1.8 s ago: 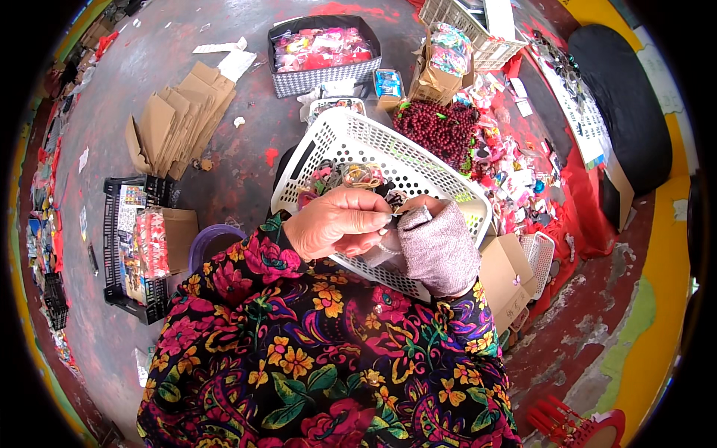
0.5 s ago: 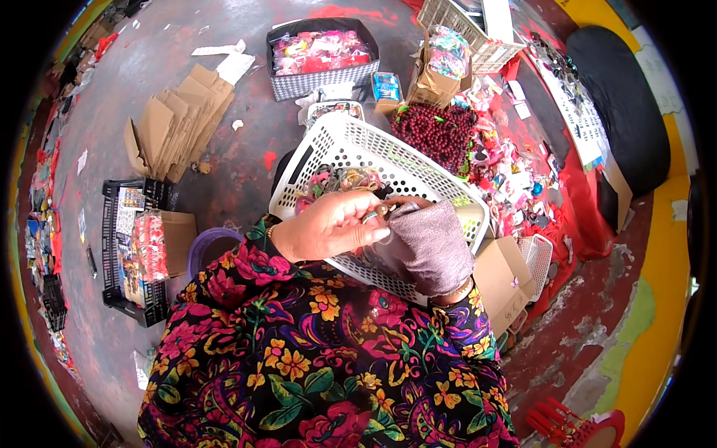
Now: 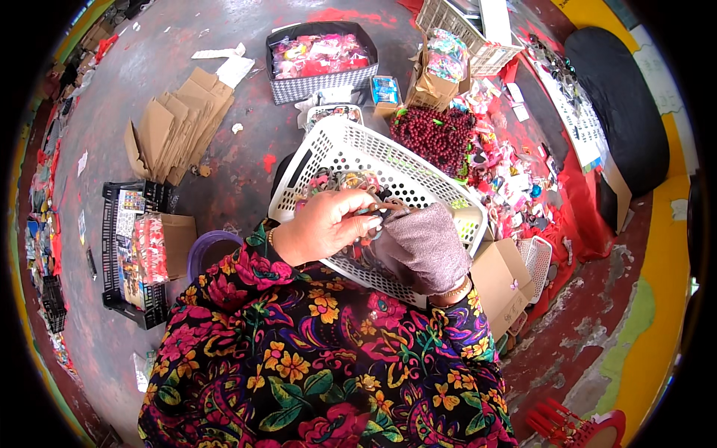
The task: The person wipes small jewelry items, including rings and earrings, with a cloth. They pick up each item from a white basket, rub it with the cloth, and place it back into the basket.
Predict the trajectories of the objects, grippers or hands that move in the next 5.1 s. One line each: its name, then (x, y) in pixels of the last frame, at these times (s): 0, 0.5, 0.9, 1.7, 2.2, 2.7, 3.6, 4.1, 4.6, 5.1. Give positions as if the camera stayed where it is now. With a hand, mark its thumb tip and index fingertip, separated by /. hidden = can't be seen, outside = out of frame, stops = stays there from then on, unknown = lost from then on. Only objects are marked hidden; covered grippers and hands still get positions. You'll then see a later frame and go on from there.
mauve cloth: (426, 248) (424, 250) (421, 258) (441, 259) (445, 261) (438, 258) (379, 260) (388, 252) (398, 223) (405, 224)
large white perforated basket: (376, 202) (376, 202) (376, 202) (410, 214) (415, 218) (404, 209) (354, 207) stops
dark hair tie with ornament: (376, 213) (374, 220) (376, 232) (324, 87) hidden hidden hidden hidden hidden hidden
bunch of beige hair ties with yellow flower and pink charms: (358, 181) (358, 181) (358, 181) (358, 181) (358, 181) (358, 181) (339, 178) (331, 176) (321, 171) (344, 194)
left hand: (372, 224)/(373, 221) (370, 232)/(369, 227) (370, 246)/(371, 239) (329, 78)/(331, 81) (339, 151)/(337, 157) (307, 142)/(309, 146) (326, 206)/(330, 192) (322, 163)/(331, 160) (305, 150)/(323, 143) (348, 171)/(351, 174)
right hand: (388, 237)/(388, 224) (378, 238)/(380, 227) (381, 249)/(385, 240) (418, 259)/(426, 250) (423, 267)/(429, 245) (418, 253)/(419, 245) (348, 280)/(338, 273) (351, 271)/(342, 259) (367, 217)/(366, 217) (369, 208)/(369, 201)

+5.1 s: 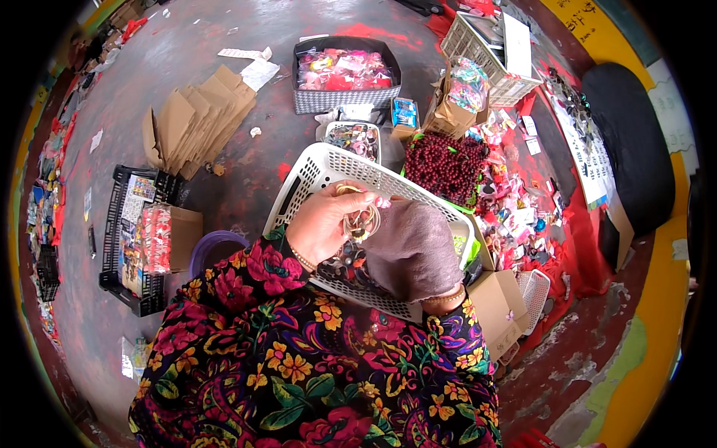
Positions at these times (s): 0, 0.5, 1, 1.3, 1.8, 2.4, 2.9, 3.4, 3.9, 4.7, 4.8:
mauve cloth: (414, 249) (416, 255) (424, 257) (423, 260) (427, 260) (431, 261) (426, 258) (423, 249) (418, 268) (427, 254) (426, 251)
bunch of beige hair ties with yellow flower and pink charms: (362, 215) (367, 227) (375, 231) (372, 228) (383, 239) (384, 236) (382, 236) (370, 209) (373, 216) (383, 223) (383, 224)
left hand: (367, 193)/(369, 196) (372, 203)/(376, 205) (386, 216)/(390, 213) (383, 220)/(390, 217) (393, 240)/(399, 234) (392, 234)/(399, 230) (394, 235)/(404, 213) (365, 188)/(383, 181) (379, 213)/(398, 199) (378, 213)/(389, 209) (380, 215)/(390, 210)
right hand: (381, 230)/(382, 223) (380, 232)/(386, 201) (397, 233)/(406, 207) (394, 230)/(397, 216) (395, 240)/(407, 228) (395, 244)/(399, 234) (389, 250)/(399, 240) (404, 223)/(412, 212) (384, 242)/(379, 228) (400, 232)/(400, 218) (402, 230)/(406, 216)

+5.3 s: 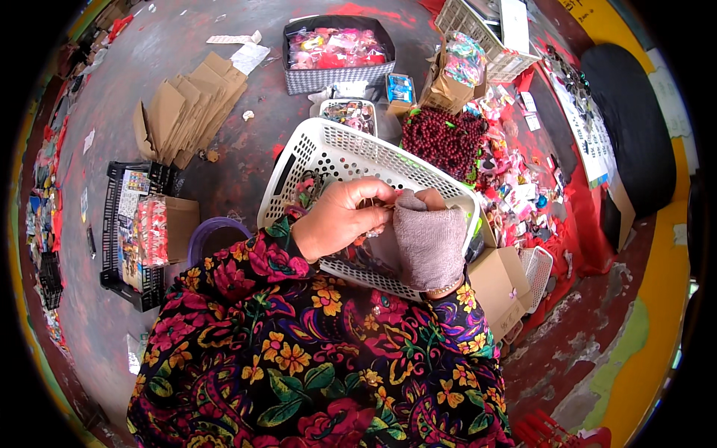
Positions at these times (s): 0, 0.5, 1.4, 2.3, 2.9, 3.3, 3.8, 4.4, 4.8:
mauve cloth: (428, 243) (426, 231) (433, 237) (423, 229) (428, 234) (428, 236) (411, 244) (433, 231) (429, 226)
bunch of beige hair ties with yellow flower and pink charms: (381, 213) (387, 205) (383, 207) (369, 180) (376, 190) (378, 193) (384, 187) (397, 200) (379, 184)
left hand: (385, 216)/(396, 209) (382, 200)/(389, 195) (386, 205)/(392, 203) (356, 160)/(369, 158) (367, 169)/(385, 165) (369, 170)/(389, 166) (371, 171)/(390, 167) (398, 211)/(407, 182) (381, 191)/(379, 166)
right hand: (402, 220)/(404, 206) (404, 206)/(407, 200) (394, 210)/(400, 203) (394, 207)/(396, 197) (393, 217)/(393, 214) (399, 213)/(400, 204) (377, 214)/(383, 198) (396, 219)/(409, 207) (403, 203)/(405, 198)

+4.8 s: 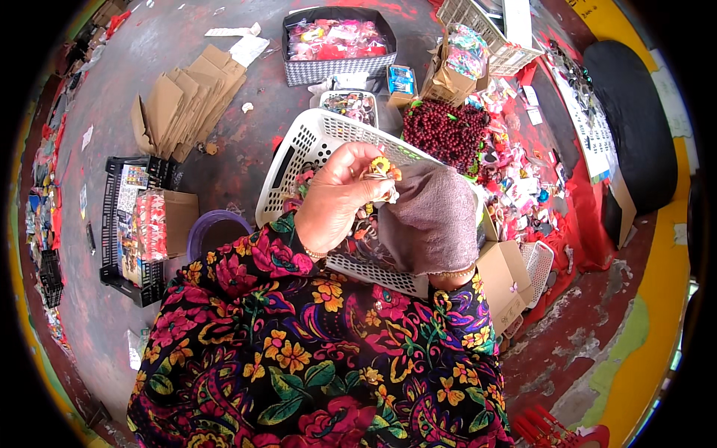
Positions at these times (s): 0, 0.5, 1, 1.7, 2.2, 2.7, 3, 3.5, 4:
mauve cloth: (432, 218) (432, 234) (434, 219) (441, 228) (439, 232) (434, 228) stops
bunch of beige hair ties with yellow flower and pink charms: (382, 176) (390, 192) (384, 192) (394, 210) (393, 203) (381, 175) (388, 181) (383, 179) (372, 184)
left hand: (384, 183)/(382, 157) (394, 209)/(397, 179) (382, 180)/(392, 168) (393, 197)/(407, 187) (391, 192)/(403, 181) (373, 171)/(382, 153) (383, 184)/(388, 156) (379, 187)/(382, 154) (368, 163)/(378, 155)

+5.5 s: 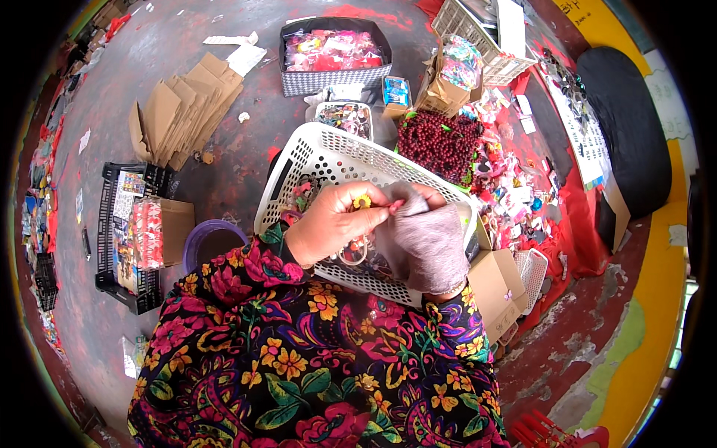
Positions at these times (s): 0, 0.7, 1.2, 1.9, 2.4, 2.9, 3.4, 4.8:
bunch of beige hair ties with yellow flower and pink charms: (363, 222) (365, 224) (389, 225) (366, 234) (366, 218) (366, 212) (378, 229) (360, 197)
left hand: (384, 211)/(387, 212) (385, 220)/(390, 218) (367, 231)/(384, 225) (384, 241)/(393, 208) (369, 208)/(384, 194) (360, 204)/(374, 181) (381, 220)/(391, 194) (348, 169)/(371, 173)
right hand: (397, 204)/(397, 200) (398, 217)/(406, 213) (387, 219)/(390, 211) (391, 226)/(400, 231) (396, 217)/(401, 209) (405, 207)/(418, 203) (393, 219)/(400, 209) (392, 219)/(398, 209)

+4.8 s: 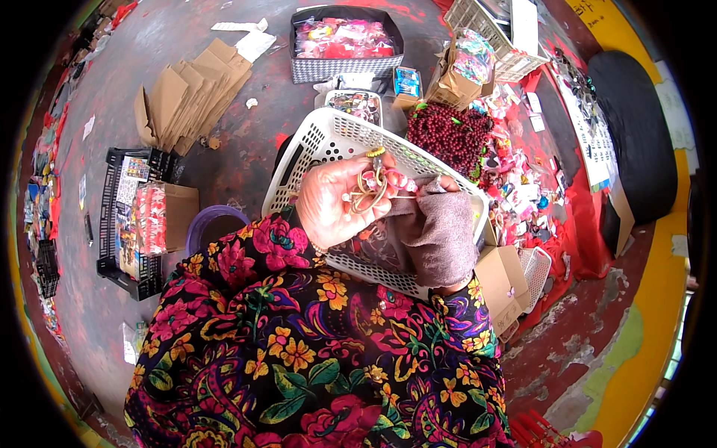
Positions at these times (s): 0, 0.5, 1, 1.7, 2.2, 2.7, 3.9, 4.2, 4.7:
bunch of beige hair ties with yellow flower and pink charms: (373, 185) (378, 205) (385, 200) (389, 211) (382, 195) (380, 198) (379, 207) (382, 208) (349, 161)
left hand: (363, 156)/(386, 162) (375, 170)/(386, 191) (396, 195)/(402, 194) (402, 204)/(407, 204) (396, 193)/(402, 182) (397, 200)/(399, 185) (395, 199)/(402, 199) (401, 203)/(409, 199) (328, 119)/(363, 138)

